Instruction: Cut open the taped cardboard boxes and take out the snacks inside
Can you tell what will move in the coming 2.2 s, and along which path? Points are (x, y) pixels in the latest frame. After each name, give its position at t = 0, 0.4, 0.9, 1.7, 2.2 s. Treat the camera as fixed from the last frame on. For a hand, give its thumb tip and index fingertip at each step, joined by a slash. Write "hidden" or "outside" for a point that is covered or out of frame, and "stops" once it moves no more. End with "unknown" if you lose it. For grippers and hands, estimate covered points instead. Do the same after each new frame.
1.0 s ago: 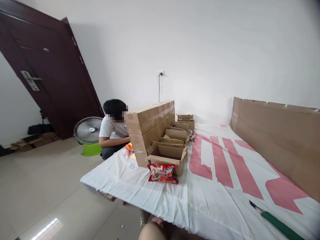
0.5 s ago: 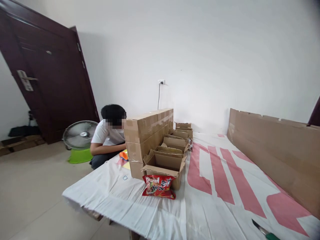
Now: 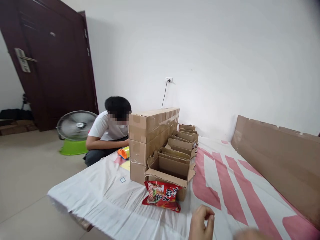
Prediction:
left hand: (209, 216)/(213, 217) (213, 232)/(217, 227) outside/(226, 238) (212, 233)/(216, 231) outside
right hand: (225, 226)/(222, 223) (179, 154)/(179, 152) (176, 154)/(176, 150) (203, 162)/(200, 162) outside

